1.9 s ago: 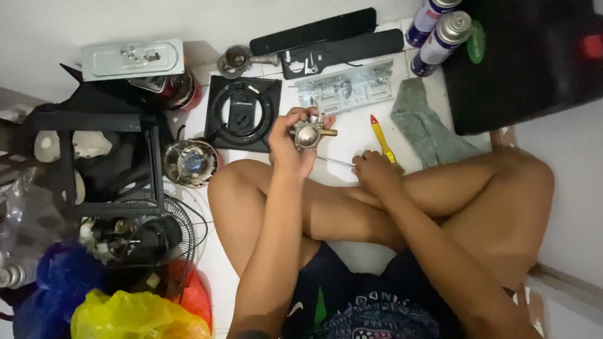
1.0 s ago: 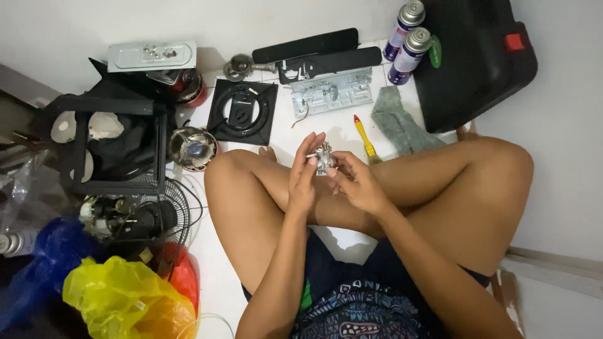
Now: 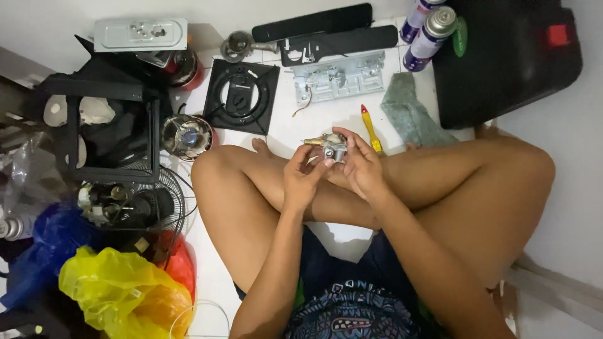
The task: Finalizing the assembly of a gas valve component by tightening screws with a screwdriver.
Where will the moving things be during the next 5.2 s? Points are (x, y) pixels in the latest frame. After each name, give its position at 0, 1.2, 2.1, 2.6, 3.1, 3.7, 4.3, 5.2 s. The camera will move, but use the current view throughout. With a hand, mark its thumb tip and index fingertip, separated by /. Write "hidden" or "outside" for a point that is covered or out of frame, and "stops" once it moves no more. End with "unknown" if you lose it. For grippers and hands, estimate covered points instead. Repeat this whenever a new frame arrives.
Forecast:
silver gas valve with brass nozzle: (332, 147) (285, 127) (289, 97) (290, 92) (293, 94) (294, 105) (311, 121) (320, 125)
left hand: (333, 161)/(322, 144) (285, 140)/(292, 123) (280, 110)/(289, 98) (280, 102)/(289, 87) (285, 105)/(291, 89) (291, 119)/(289, 86) (309, 133)/(313, 104) (320, 141)/(324, 110)
right hand: (349, 139)/(336, 129) (338, 142)/(334, 141) (329, 82)/(331, 81) (334, 82)/(336, 84) (335, 81)/(337, 82) (351, 129)/(352, 127) (338, 136)/(337, 132) (348, 133)/(344, 131)

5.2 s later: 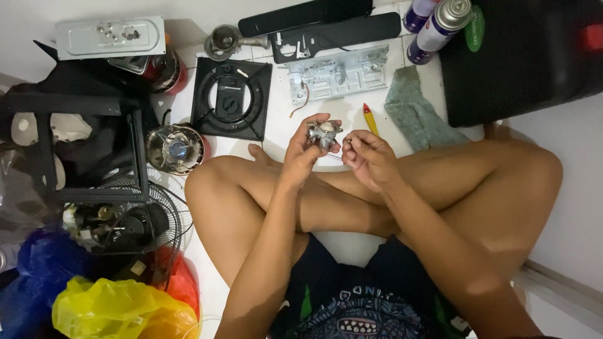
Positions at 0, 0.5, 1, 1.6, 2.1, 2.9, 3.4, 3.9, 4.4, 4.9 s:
silver gas valve with brass nozzle: (323, 135) (329, 134) (332, 137) (333, 134) (335, 134) (334, 131) (333, 130) (335, 130) (332, 129) (330, 128)
left hand: (324, 152)/(326, 117) (334, 151)/(332, 115) (337, 154)/(337, 120) (337, 151)/(335, 117) (342, 151)/(334, 116) (341, 148)/(332, 114) (341, 146)/(330, 112) (343, 148)/(334, 114) (338, 147)/(328, 114) (329, 136)/(325, 113)
right hand: (354, 140)/(349, 138) (344, 142)/(343, 138) (344, 143)/(342, 138) (345, 142)/(342, 134) (348, 139)/(350, 133) (348, 138)/(348, 134) (350, 137)/(348, 133) (350, 136)/(349, 131) (347, 144)/(343, 128) (345, 149)/(338, 130)

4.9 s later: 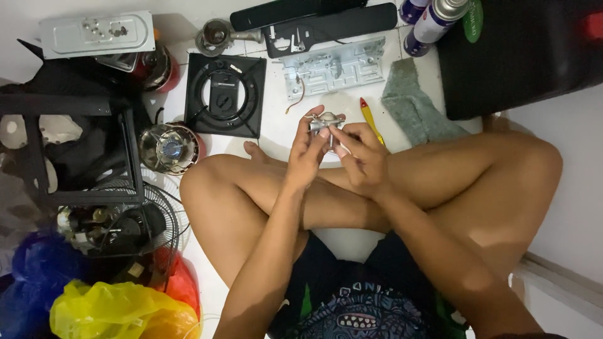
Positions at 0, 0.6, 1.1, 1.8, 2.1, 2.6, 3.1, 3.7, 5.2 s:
silver gas valve with brass nozzle: (325, 124) (301, 122) (296, 121) (288, 119) (289, 118) (290, 117) (290, 117) (292, 116) (282, 132)
red-handled screwdriver: hidden (341, 157) (336, 135) (342, 173) (343, 173) (347, 172) (348, 170) (360, 158) (334, 183)
left hand: (324, 133)/(320, 110) (294, 125)/(293, 104) (289, 126)/(290, 105) (287, 127)/(279, 102) (288, 128)/(279, 103) (294, 128)/(283, 103) (294, 127)/(282, 103) (290, 123)/(287, 102) (280, 114)/(291, 121)
right hand: (341, 146)/(333, 127) (345, 160)/(352, 158) (338, 145)/(347, 142) (349, 189)/(348, 175) (350, 186)/(348, 175) (359, 187)/(355, 175) (361, 182)/(356, 171) (374, 169)/(378, 158) (349, 184)/(346, 204)

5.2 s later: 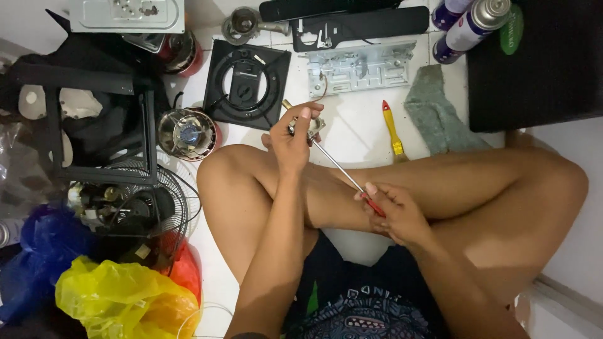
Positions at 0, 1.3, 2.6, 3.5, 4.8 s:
silver gas valve with brass nozzle: (307, 126) (308, 127) (320, 126) (316, 125) (319, 120)
left hand: (307, 108)/(317, 116) (282, 111)/(319, 116) (301, 105)/(332, 114) (297, 107)/(328, 117) (302, 105)/(299, 85)
right hand: (369, 185)/(363, 205) (353, 199)/(360, 196) (371, 183)/(358, 200) (359, 190)/(360, 206) (364, 196)/(371, 193)

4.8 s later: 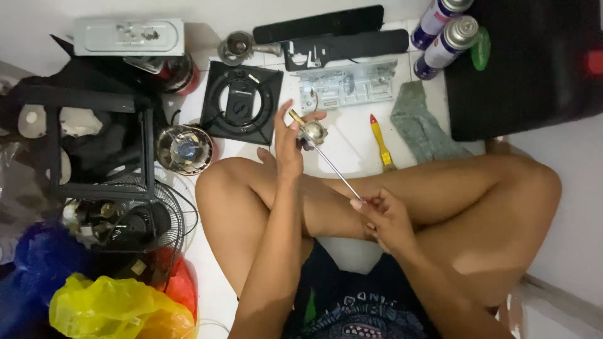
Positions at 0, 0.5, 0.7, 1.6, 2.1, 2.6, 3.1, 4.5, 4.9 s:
silver gas valve with brass nozzle: (311, 134) (296, 135) (297, 139) (305, 142) (307, 139) (307, 140) (304, 139) (298, 135) (303, 137)
red-handled screwdriver: (351, 190) (335, 195) (331, 201) (332, 203) (334, 196) stops
left hand: (295, 121)/(291, 103) (281, 126)/(296, 116) (285, 126)/(299, 121) (297, 129)/(311, 126) (298, 126)/(312, 123) (298, 125)/(313, 124) (296, 125)/(309, 122) (288, 123)/(301, 119) (290, 126)/(307, 122)
right hand: (356, 204)/(363, 202) (335, 205)/(341, 209) (329, 212)/(337, 221) (336, 212)/(341, 231) (336, 206)/(340, 219) (334, 204)/(334, 226) (333, 204)/(331, 223) (334, 214)/(335, 202) (331, 208)/(339, 226)

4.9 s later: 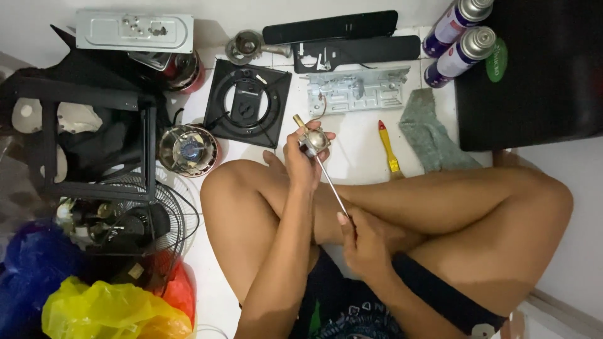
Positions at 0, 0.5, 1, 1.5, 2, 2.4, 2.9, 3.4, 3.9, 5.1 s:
silver gas valve with brass nozzle: (314, 141) (315, 139) (311, 137) (311, 137) (312, 137) (309, 141) (306, 146) (293, 149) (283, 239) (310, 190)
red-handled screwdriver: (342, 205) (342, 202) (340, 192) (336, 194) (336, 195) (338, 198) (330, 202) (352, 220) (359, 166) (345, 183)
left hand: (301, 130)/(319, 126) (305, 125)/(321, 121) (300, 123)/(316, 119) (303, 122)/(317, 119) (304, 123)/(320, 120) (299, 128)/(314, 123) (296, 135)/(310, 130) (279, 135)/(295, 126) (274, 249)/(279, 218) (287, 187)/(314, 177)
right hand: (343, 217)/(350, 235) (346, 214)/(337, 225) (348, 202)/(344, 222) (340, 200)/(341, 228) (339, 202)/(339, 230) (340, 204)/(343, 221) (335, 211)/(332, 228) (350, 227)/(355, 238) (352, 175)/(364, 172) (345, 191)/(348, 190)

